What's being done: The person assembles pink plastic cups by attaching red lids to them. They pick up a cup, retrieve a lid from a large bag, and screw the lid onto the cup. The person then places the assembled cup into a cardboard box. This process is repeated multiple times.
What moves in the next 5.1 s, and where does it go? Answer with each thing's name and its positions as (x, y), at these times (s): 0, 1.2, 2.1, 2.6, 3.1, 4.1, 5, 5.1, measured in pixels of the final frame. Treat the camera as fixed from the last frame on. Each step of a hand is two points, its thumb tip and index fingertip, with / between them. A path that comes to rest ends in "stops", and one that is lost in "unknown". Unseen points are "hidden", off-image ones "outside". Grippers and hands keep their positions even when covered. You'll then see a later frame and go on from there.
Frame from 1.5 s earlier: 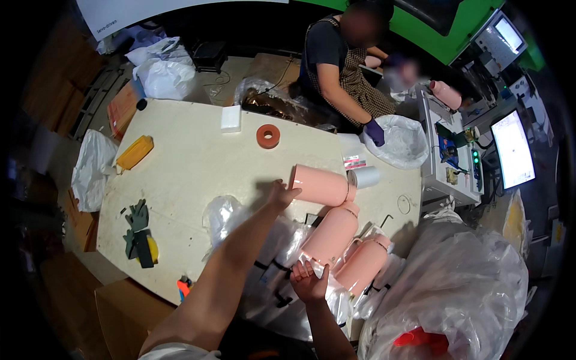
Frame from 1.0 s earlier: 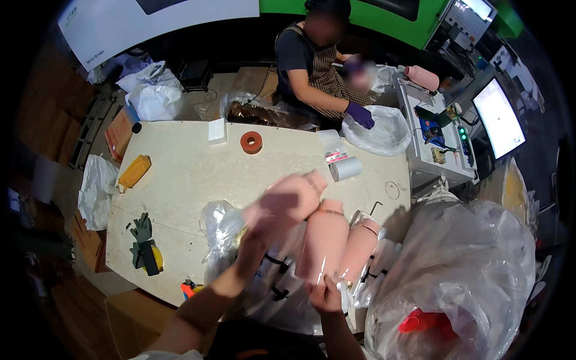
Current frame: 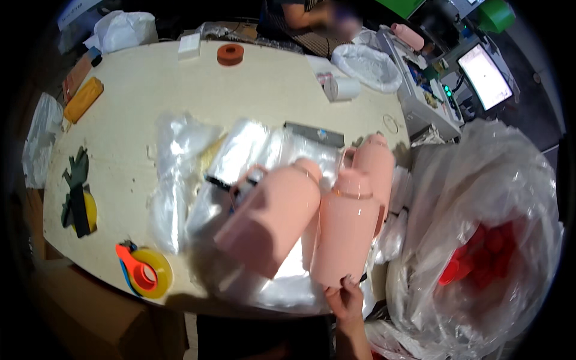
pink plastic jug: (346, 230) (263, 328) (319, 288) (280, 314) outside outside outside outside
pink plastic jug: (272, 217) (270, 235) stops
open cardboard box: (112, 319) outside outside outside outside stops
red cup-shaped cap: hidden (447, 320) (447, 320) (447, 320) (447, 320) (447, 320) outside outside
left hand: (294, 351)/(292, 343) outside outside/(149, 358) (171, 353)/(153, 351) outside/(275, 356) (245, 356)/(253, 352) outside/(251, 359) outside
right hand: (348, 280)/(345, 259) (313, 329)/(307, 318) (346, 314)/(335, 301) (329, 318)/(318, 313) (301, 359)/(305, 354) (346, 353)/(333, 346) outside outside

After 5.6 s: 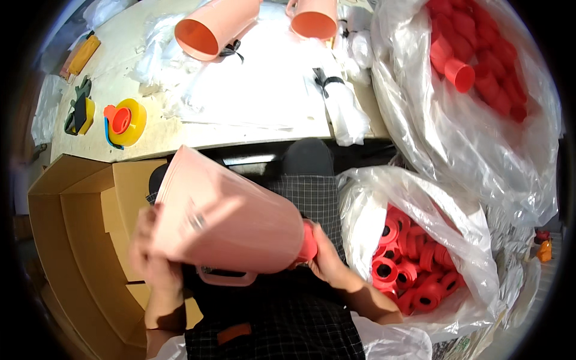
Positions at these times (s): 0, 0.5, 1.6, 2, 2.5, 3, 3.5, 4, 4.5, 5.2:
pink plastic jug: (229, 220) (208, 224) (289, 234) (274, 216) (259, 221) (250, 216) (259, 236) (262, 231) (271, 231) (268, 218)
red ring-shaped base lid: hidden hidden hidden hidden hidden (342, 177) (311, 196) (315, 194) (320, 199) (317, 193)
left hand: (146, 224)/(153, 215) (212, 269)/(172, 258) (276, 262)/(270, 214) (231, 227)/(239, 209) (237, 227)/(236, 209) (225, 220)/(224, 204) (237, 237)/(238, 217) (254, 256)/(243, 226) (251, 252)/(250, 227) (279, 85)/(280, 93)
right hand: (316, 224)/(296, 216) (323, 191)/(331, 178) (310, 218)/(297, 197) (401, 231)/(408, 229) (388, 234)/(404, 224) (329, 200)/(349, 179) (303, 241)/(301, 200) (296, 225)/(293, 189) (335, 182)/(318, 150) (300, 165)/(299, 148)

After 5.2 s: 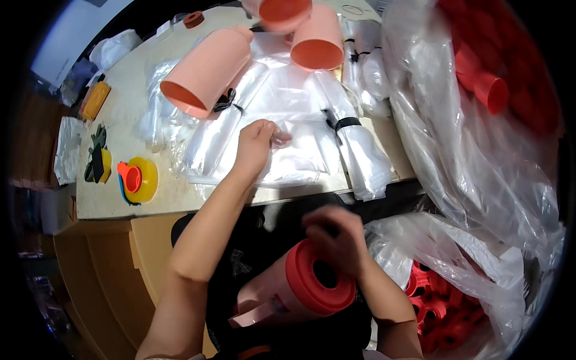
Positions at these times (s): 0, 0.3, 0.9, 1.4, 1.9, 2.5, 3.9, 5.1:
pink plastic jug: (275, 292) (275, 292) (265, 294) (133, 309) hidden hidden hidden hidden
pink plastic jug: (207, 72) (207, 72) (207, 72) (207, 72) (207, 72) (207, 72) (250, 265) (282, 282)
red cup-shaped cap: (491, 92) (491, 92) (491, 92) (491, 92) (491, 92) (421, 200) (335, 277) (238, 321)
red ring-shaped base lid: (320, 275) (320, 275) (301, 268) (95, 283) hidden hidden hidden hidden
clear plastic bag: (286, 144) (309, 183) (294, 253) (122, 297) hidden hidden hidden hidden
left hand: (283, 136)/(287, 145) (304, 205)/(310, 210) (259, 288)/(255, 265) (129, 333)/(114, 322) (178, 315)/(175, 312) (181, 150)/(176, 140) (195, 251)/(209, 248) (242, 295)/(242, 272)
right hand: (309, 235)/(308, 215) (329, 207)/(333, 202) (343, 269)/(336, 267) outside/(193, 343) (330, 238)/(338, 206) (405, 205)/(435, 199) (344, 286)/(351, 237) (396, 298)/(411, 284)

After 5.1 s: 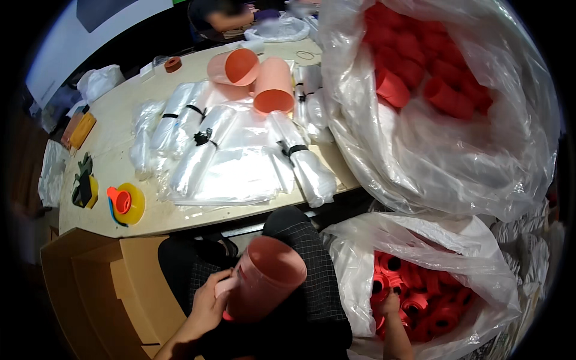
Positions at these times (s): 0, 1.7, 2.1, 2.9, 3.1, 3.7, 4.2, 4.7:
pink plastic jug: (264, 279) (260, 302) (272, 306) (263, 289) (259, 285) (259, 285) (233, 274) outside
red cup-shaped cap: (229, 314) hidden hidden hidden hidden hidden hidden outside
red ring-shaped base lid: hidden (295, 282) (310, 292) (299, 264) (294, 259) (294, 259) (234, 233) hidden
clear plastic bag: hidden hidden hidden (255, 169) (263, 175) (291, 218) (241, 252) outside
left hand: (230, 293)/(229, 272) (250, 314)/(245, 294) (258, 326)/(251, 304) (251, 168)/(252, 170) (263, 184)/(269, 192) (260, 232)/(258, 226) (215, 313)/(208, 300) outside/(155, 356)
right hand: (377, 303)/(389, 289) (297, 311)/(296, 280) (299, 240)/(287, 263) (274, 250)/(269, 241) (285, 219)/(291, 212) (344, 224)/(344, 226) (263, 316)/(259, 294) (244, 318)/(231, 308)

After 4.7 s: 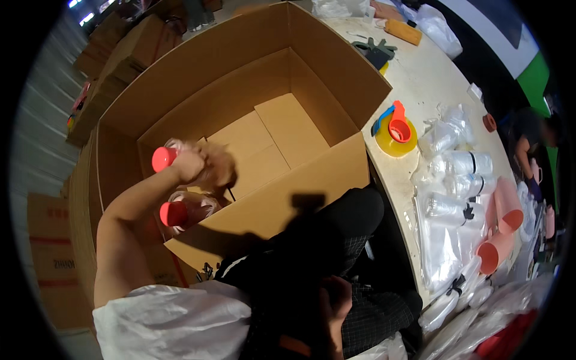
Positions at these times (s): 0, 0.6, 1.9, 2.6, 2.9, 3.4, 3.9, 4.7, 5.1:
pink plastic jug: (184, 157) hidden hidden hidden hidden hidden (193, 179) stops
pink plastic jug: (508, 205) (508, 205) (400, 256) (394, 267) (362, 301) (363, 275) (369, 311) (388, 325) (362, 316)
red cup-shaped cap: (163, 159) hidden hidden hidden hidden hidden hidden (175, 182) (175, 182)
red cup-shaped cap: hidden (488, 348) (421, 317) (360, 316) hidden hidden hidden hidden hidden
red ring-shaped base lid: hidden hidden hidden hidden hidden outside (404, 331) (419, 334) (387, 340)
clear plastic bag: (198, 160) hidden hidden hidden hidden hidden hidden (198, 174) (198, 174)
left hand: (203, 170)/(208, 165) (270, 152)/(288, 143) (416, 219)/(416, 229) (449, 243)/(443, 246) (387, 316)/(405, 312) (383, 280)/(383, 273) (362, 295)/(376, 290) (351, 311)/(373, 305) (347, 298)/(367, 292)
right hand: (321, 291)/(332, 278) (481, 350)/(493, 348) (420, 325)/(442, 318) (375, 325)/(374, 311) outside outside (375, 344)/(407, 328) (433, 353)/(455, 318) outside/(391, 338)

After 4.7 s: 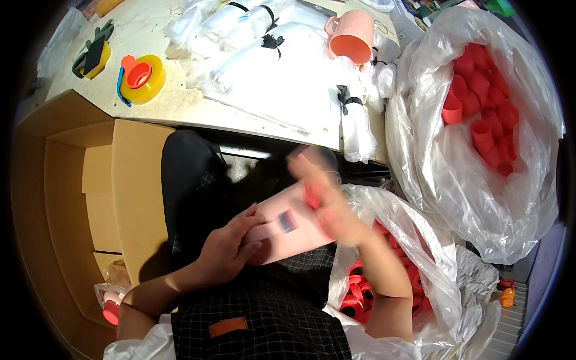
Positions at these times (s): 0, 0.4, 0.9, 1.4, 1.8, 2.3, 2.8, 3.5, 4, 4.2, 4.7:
pink plastic jug: (284, 227) (260, 240) (274, 218) (274, 215) (274, 215) (255, 219) (94, 217) hidden hidden hidden hidden
pink plastic jug: (351, 38) (351, 38) (351, 38) (351, 38) (351, 38) (351, 38) (351, 38) (351, 38) (351, 34) (366, 29) (262, 226)
red ring-shaped base lid: (320, 205) (309, 233) (318, 201) (325, 200) (325, 200) (299, 198) (65, 164) hidden hidden hidden hidden
clear plastic bag: hidden hidden hidden (309, 98) (325, 140) (283, 205) (85, 199) hidden hidden hidden hidden
left hand: (252, 245)/(259, 219) (231, 244)/(241, 217) (288, 133)/(286, 133) (304, 104)/(307, 110) (304, 137)/(306, 138) (241, 225)/(236, 185) (88, 260)/(74, 244) (95, 251)/(86, 235) (172, 210)/(174, 191) (201, 176)/(199, 154) (219, 235)/(223, 214)
right hand: (363, 206)/(349, 140) (309, 276)/(306, 231) (314, 196)/(309, 161) (316, 152)/(319, 154) (343, 167)/(344, 168) (294, 235)/(292, 221) (206, 279)/(182, 256) (259, 198)/(258, 175) (363, 35)/(358, 35) (359, 65)/(352, 56) (431, 109)/(433, 103)

